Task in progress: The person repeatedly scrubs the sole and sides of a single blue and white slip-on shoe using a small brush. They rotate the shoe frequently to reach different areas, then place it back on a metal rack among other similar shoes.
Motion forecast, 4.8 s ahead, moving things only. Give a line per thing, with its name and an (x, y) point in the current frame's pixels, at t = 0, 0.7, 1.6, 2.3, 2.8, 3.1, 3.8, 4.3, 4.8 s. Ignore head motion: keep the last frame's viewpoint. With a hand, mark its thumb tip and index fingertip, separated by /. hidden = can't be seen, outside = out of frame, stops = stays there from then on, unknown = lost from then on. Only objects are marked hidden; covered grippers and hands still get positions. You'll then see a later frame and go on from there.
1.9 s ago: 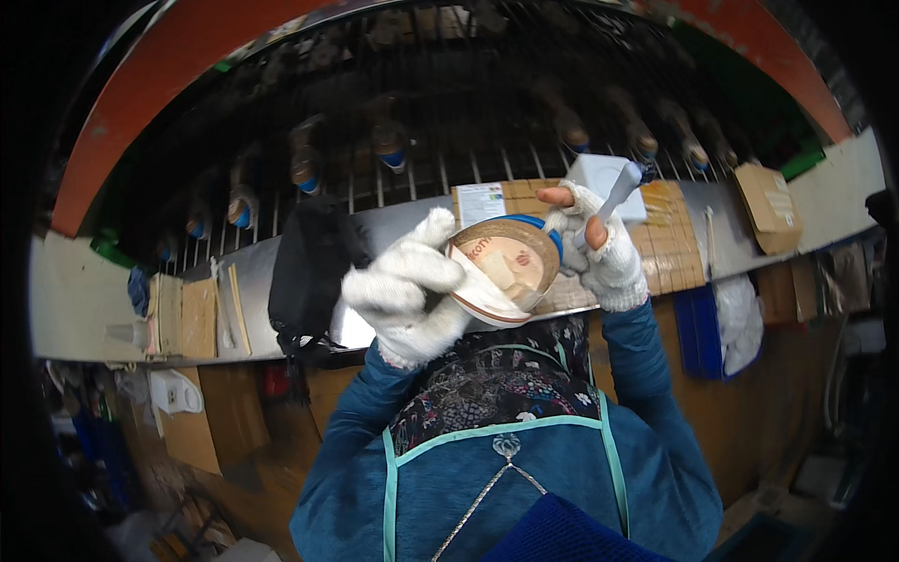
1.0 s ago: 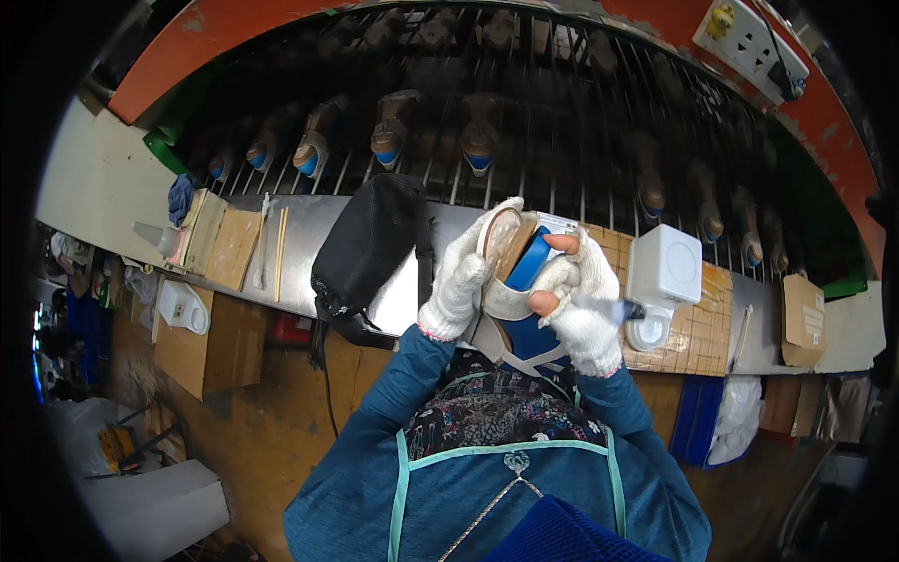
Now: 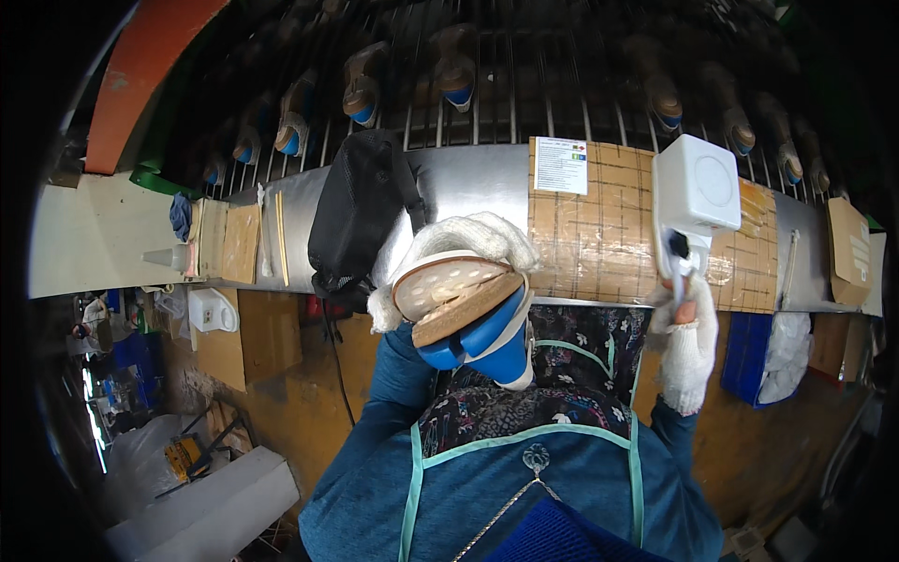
white wedge sandal on blue last: (471, 316) (450, 323) (443, 309) (449, 304) (440, 307) (440, 306) (435, 309) (431, 298) (446, 287)
small white brush with black bristles: (680, 274) (714, 300) (681, 282) (529, 268) (525, 284) (527, 282) (531, 281) (529, 272) (553, 250)
left hand: (362, 327)/(497, 250) (350, 332)/(437, 256) (343, 306)/(461, 237) (346, 299)/(476, 239) (348, 305)/(472, 231) (347, 306)/(463, 241) (341, 308)/(444, 237) (337, 293)/(446, 225) (348, 286)/(470, 215)
right hand: (680, 299)/(672, 268) (721, 323)/(724, 325) (679, 295)/(683, 295) (563, 276)/(566, 251) (558, 290)/(564, 270) (564, 284)/(573, 266) (555, 283)/(560, 257) (558, 276)/(570, 256) (595, 267)/(608, 276)

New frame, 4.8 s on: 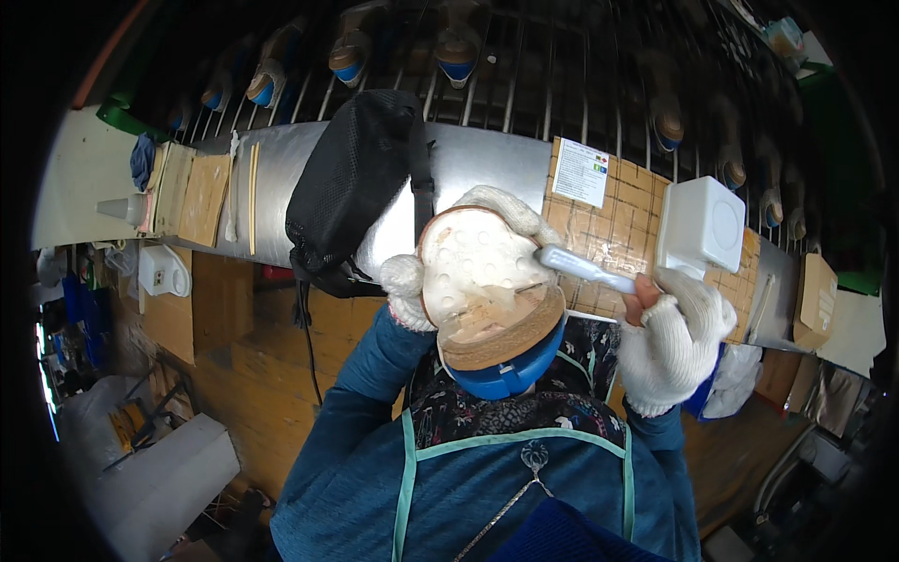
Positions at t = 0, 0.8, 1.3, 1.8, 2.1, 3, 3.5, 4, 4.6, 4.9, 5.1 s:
white wedge sandal on blue last: (492, 302) (519, 299) (513, 295) (513, 293) (514, 295) (480, 300) (499, 303) (494, 292) stops
small white brush with black bristles: (590, 271) (614, 269) (591, 255) (560, 236) (544, 238) (561, 275) (601, 286) (596, 266) (598, 275) (589, 276) (599, 270)
left hand: (366, 285)/(523, 222) (436, 262)/(534, 201) (433, 238)/(516, 198) (431, 246)/(523, 201) (416, 236)/(526, 204) (380, 228)/(474, 206) (355, 288)/(529, 222) (361, 265)/(509, 200) (370, 256)/(502, 194) (366, 259)/(502, 195) (367, 255)/(511, 201)
right hand: (626, 296)/(644, 309) (637, 298)/(653, 306) (621, 258)/(632, 243) (603, 245)/(614, 226) (594, 250)/(606, 229) (585, 290)/(604, 277) (618, 299)/(627, 282) (629, 282)/(643, 270) (633, 297)/(650, 287) (631, 300)/(646, 290) (633, 287)/(648, 275)

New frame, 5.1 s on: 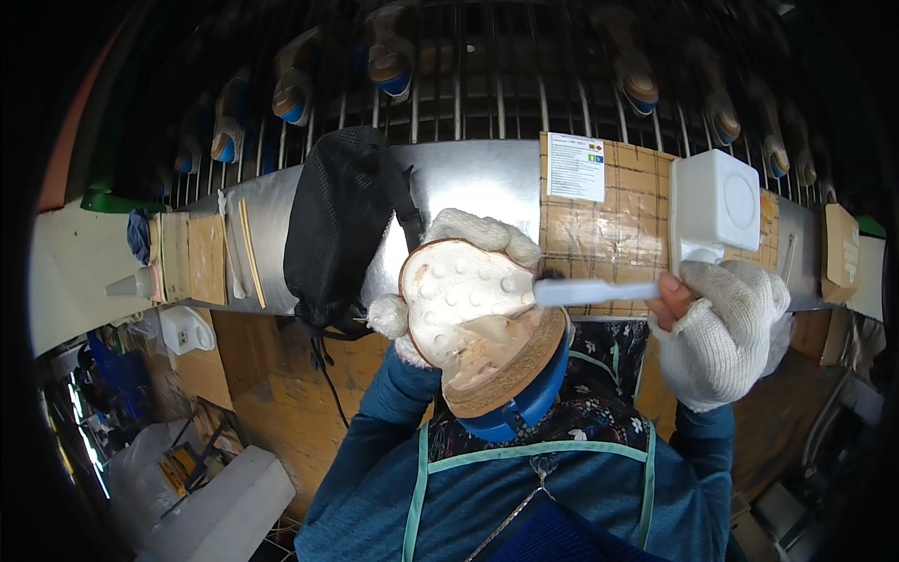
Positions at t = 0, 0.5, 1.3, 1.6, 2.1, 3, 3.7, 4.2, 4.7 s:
white wedge sandal on blue last: (487, 337) (498, 335) (542, 335) (549, 331) (552, 308) (558, 365) (514, 277) (524, 265) (516, 274)
small white brush with black bristles: (597, 291) (592, 293) (786, 268) (752, 275) (751, 273) (752, 276) (619, 224) (634, 202) (648, 250)
left hand: (350, 322)/(488, 234) (386, 330)/(523, 234) (445, 268)/(562, 223) (472, 361)/(608, 241) (553, 266)/(554, 199) (519, 426)/(522, 270) (506, 263)/(475, 204) (495, 256)/(449, 210) (504, 149)/(468, 125)
right hand: (638, 302)/(651, 293) (641, 306)/(656, 306) (758, 287)/(769, 272) (730, 298)/(728, 280) (742, 297)/(746, 282) (752, 288)/(734, 267) (621, 237)/(590, 262) (643, 222)/(646, 219) (546, 234)/(568, 192)

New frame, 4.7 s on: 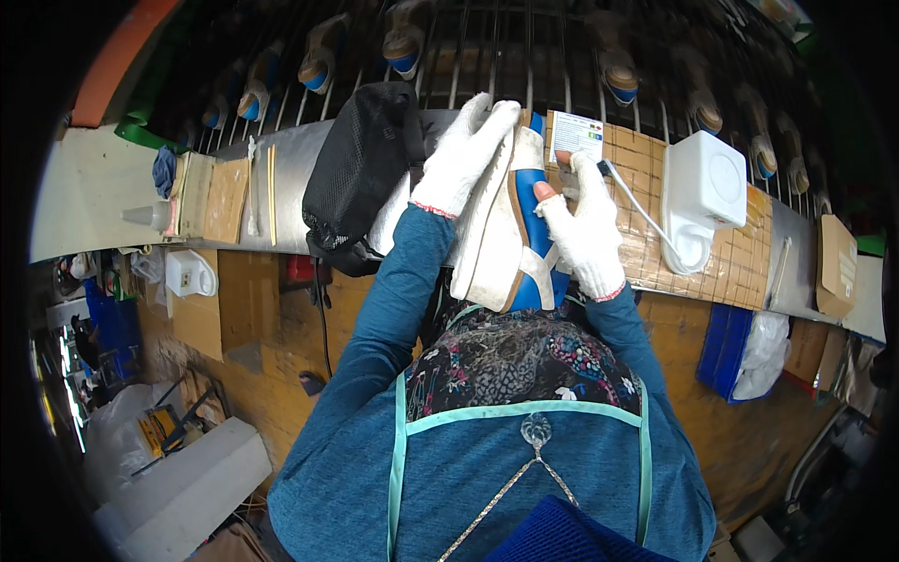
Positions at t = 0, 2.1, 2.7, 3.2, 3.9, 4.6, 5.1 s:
white wedge sandal on blue last: (615, 60) (615, 60) (615, 60) (615, 60) (615, 60) (590, 51) (589, 52)
left hand: (509, 111)/(482, 99) (483, 140)/(451, 118) (476, 143)/(454, 116) (495, 216)/(439, 149) (497, 229)/(445, 167) (490, 228)/(460, 184) (490, 232)/(466, 189)
right hand: (540, 186)/(562, 156) (533, 126)/(555, 119) (749, 274)/(749, 285) (711, 274)/(720, 279) (753, 259)/(752, 251) (600, 61)/(616, 61) (601, 74)/(606, 59)

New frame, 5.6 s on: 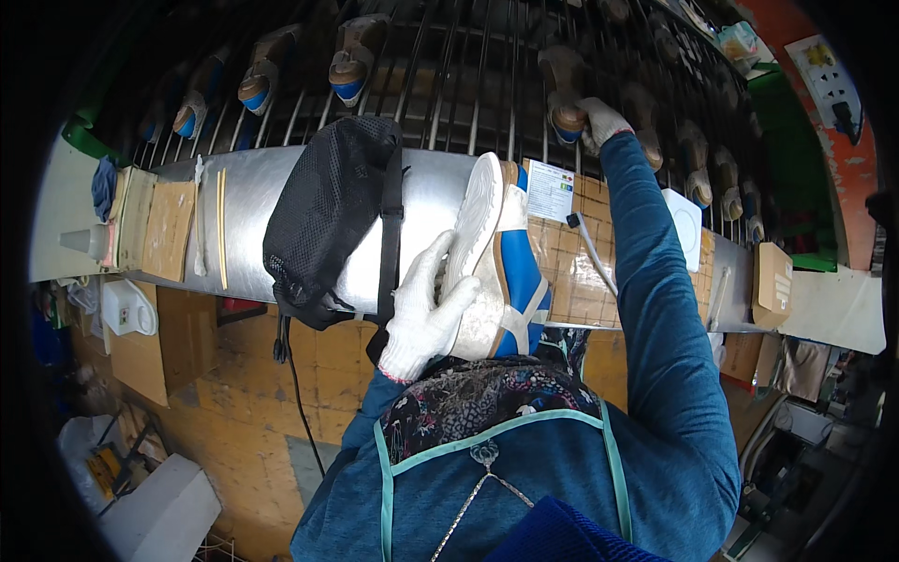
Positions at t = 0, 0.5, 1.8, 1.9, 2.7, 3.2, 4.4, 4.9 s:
white wedge sandal on blue last: (501, 263) (503, 265) (498, 270) (498, 270) (495, 265) (502, 269) (486, 271) (547, 231)
white wedge sandal on blue last: (565, 96) (561, 97) (603, 108) stops
left hand: (471, 284)/(444, 238) (470, 277)/(441, 230) (463, 280)/(442, 233) (463, 280)/(441, 233) (464, 271)/(438, 225) (499, 257)/(455, 201) (511, 319)/(354, 220) (515, 263)/(477, 202)
right hand: (579, 102)/(578, 112) (569, 108)/(582, 91) (556, 253)/(550, 241) (559, 262)/(551, 244) (559, 255)/(553, 241) (589, 274)/(591, 223) (613, 317)/(613, 211) (704, 303)/(689, 190)

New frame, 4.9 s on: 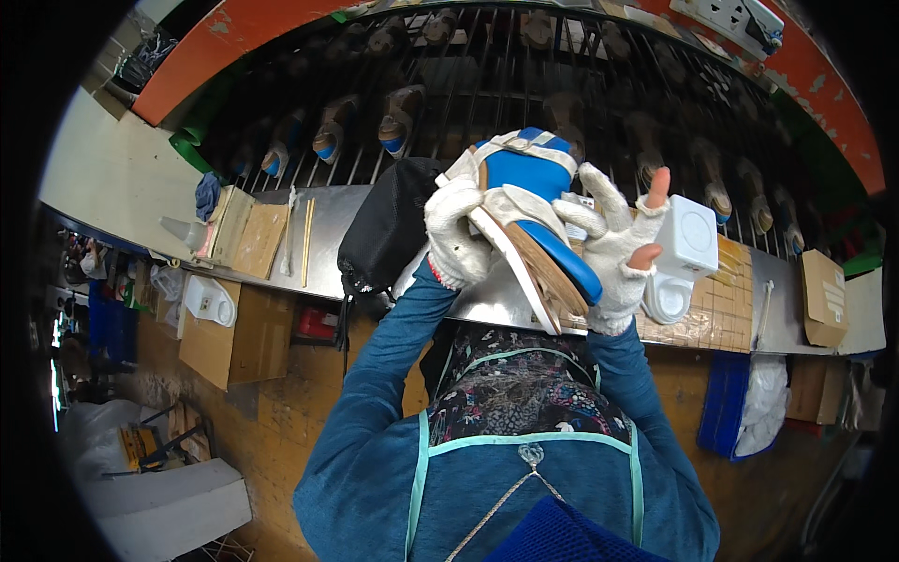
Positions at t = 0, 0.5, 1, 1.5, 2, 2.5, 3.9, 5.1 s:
white wedge sandal on blue last: (523, 211) (538, 200) (534, 186) (537, 185) (555, 199) (508, 149) (465, 95) hidden
small white brush with black bristles: (612, 271) (612, 271) (612, 271) (612, 271) (612, 271) (612, 271) hidden (638, 265)
white wedge sandal on blue last: (565, 118) (565, 118) (565, 118) (565, 118) (565, 118) (565, 118) (548, 105) (486, 183)
left hand: (515, 250)/(473, 197) (540, 248)/(511, 199) (548, 263)/(525, 206) (549, 252)/(532, 190) (553, 229)/(532, 177) (500, 149)/(451, 117) (507, 134)/(477, 123) (418, 235)/(450, 154)
right hand: (669, 250)/(656, 171) (668, 271)/(685, 182) (677, 253)/(678, 162) (646, 290)/(629, 148) (682, 235)/(607, 131) (704, 207)/(687, 201) (531, 147)/(561, 123) (645, 297)/(650, 287)

